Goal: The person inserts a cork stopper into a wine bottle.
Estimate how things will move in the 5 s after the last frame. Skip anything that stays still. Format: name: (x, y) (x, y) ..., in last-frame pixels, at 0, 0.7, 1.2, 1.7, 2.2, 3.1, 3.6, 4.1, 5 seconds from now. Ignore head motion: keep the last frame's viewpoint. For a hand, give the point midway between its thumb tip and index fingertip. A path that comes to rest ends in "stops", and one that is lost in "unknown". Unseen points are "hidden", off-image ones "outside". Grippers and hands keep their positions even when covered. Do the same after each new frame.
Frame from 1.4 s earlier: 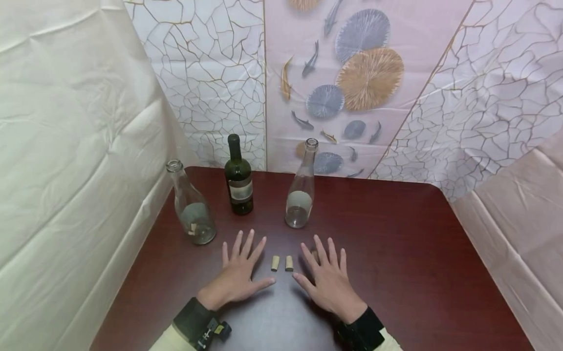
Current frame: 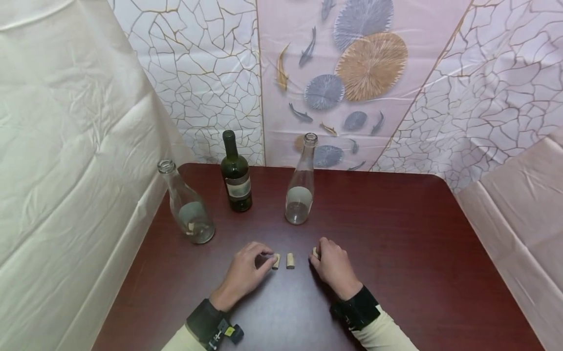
tan cork stopper: (315, 252) (312, 246) (307, 249) (307, 249) (306, 239) (306, 237) (306, 239) (313, 234) (315, 232)
left hand: (280, 255) (291, 242) (308, 239) (309, 241) (307, 233) (311, 234) (312, 236) (311, 210) (316, 160)
right hand: (320, 254) (318, 249) (312, 250) (310, 250) (319, 237) (317, 234) (317, 234) (326, 229) (327, 225)

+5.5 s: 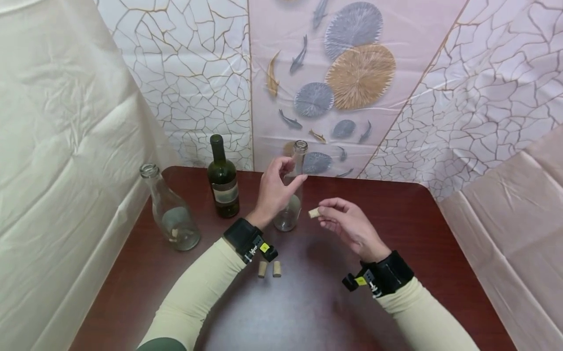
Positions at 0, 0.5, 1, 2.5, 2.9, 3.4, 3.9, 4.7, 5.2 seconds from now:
tan cork stopper: (314, 213) (319, 171) (318, 141) (306, 138) stops
right hand: (324, 206) (327, 165) (324, 135) (307, 135) stops

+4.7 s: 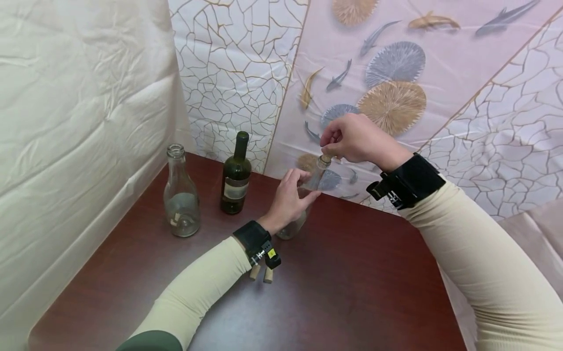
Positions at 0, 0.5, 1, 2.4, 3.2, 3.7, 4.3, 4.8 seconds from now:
left hand: (321, 185) (320, 185) (320, 185) (318, 186) (271, 218) (261, 240) (254, 248) (254, 248)
right hand: (329, 150) (330, 153) (331, 153) (330, 149) (321, 204) (303, 239) (296, 257) (282, 265)

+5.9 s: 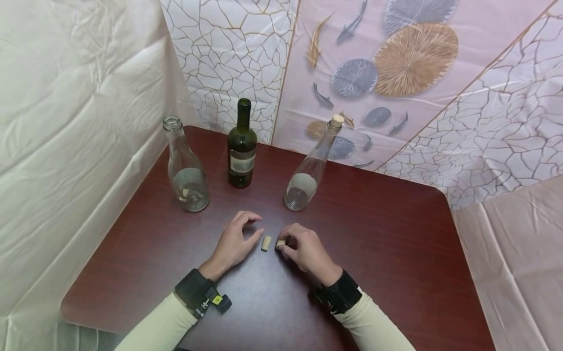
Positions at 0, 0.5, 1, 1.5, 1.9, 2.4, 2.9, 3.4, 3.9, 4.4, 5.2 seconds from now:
tan cork stopper: (281, 245) (283, 229) (285, 229) (284, 229) (283, 229) (282, 230) (282, 231) (282, 231) (282, 232) (284, 232) (285, 237)
left hand: (268, 224) (284, 228) (290, 229) (289, 228) (288, 229) (286, 229) (287, 229) (287, 230) (287, 230) (278, 204) (248, 135)
right hand: (284, 242) (291, 225) (295, 225) (294, 224) (292, 223) (286, 229) (287, 231) (288, 232) (288, 232) (291, 233) (292, 237)

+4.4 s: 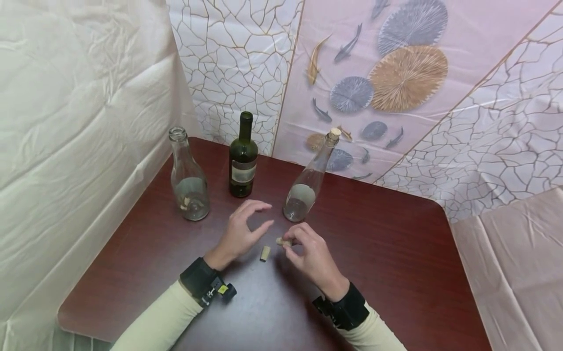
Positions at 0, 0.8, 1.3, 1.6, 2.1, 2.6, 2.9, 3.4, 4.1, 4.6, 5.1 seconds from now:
tan cork stopper: (282, 242) (284, 246) (283, 246) (284, 247) (283, 247) (283, 247) (285, 247) (286, 249) (286, 250) (286, 227) (284, 193)
dark green wine bottle: (243, 159) (243, 159) (243, 159) (247, 159) (247, 159) (251, 164) (254, 168) (258, 174) (261, 180) stops
left hand: (278, 214) (249, 146) (251, 132) (253, 132) (253, 133) (259, 138) (262, 142) (268, 149) (271, 156) stops
right hand: (290, 242) (290, 247) (290, 247) (291, 247) (290, 247) (290, 248) (291, 248) (292, 250) (291, 250) (289, 227) (286, 193)

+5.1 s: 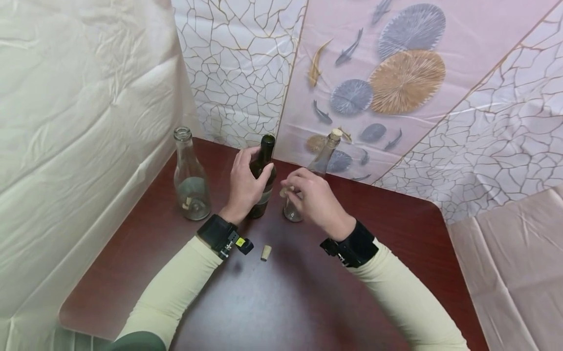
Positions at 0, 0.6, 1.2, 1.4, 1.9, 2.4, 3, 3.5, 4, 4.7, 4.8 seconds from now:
tan cork stopper: (286, 192) (283, 167) (281, 144) (279, 139) (275, 135) (269, 134) stops
right hand: (288, 192) (286, 165) (283, 139) (282, 134) (277, 128) (270, 125) (270, 130) (269, 132) (269, 129) stops

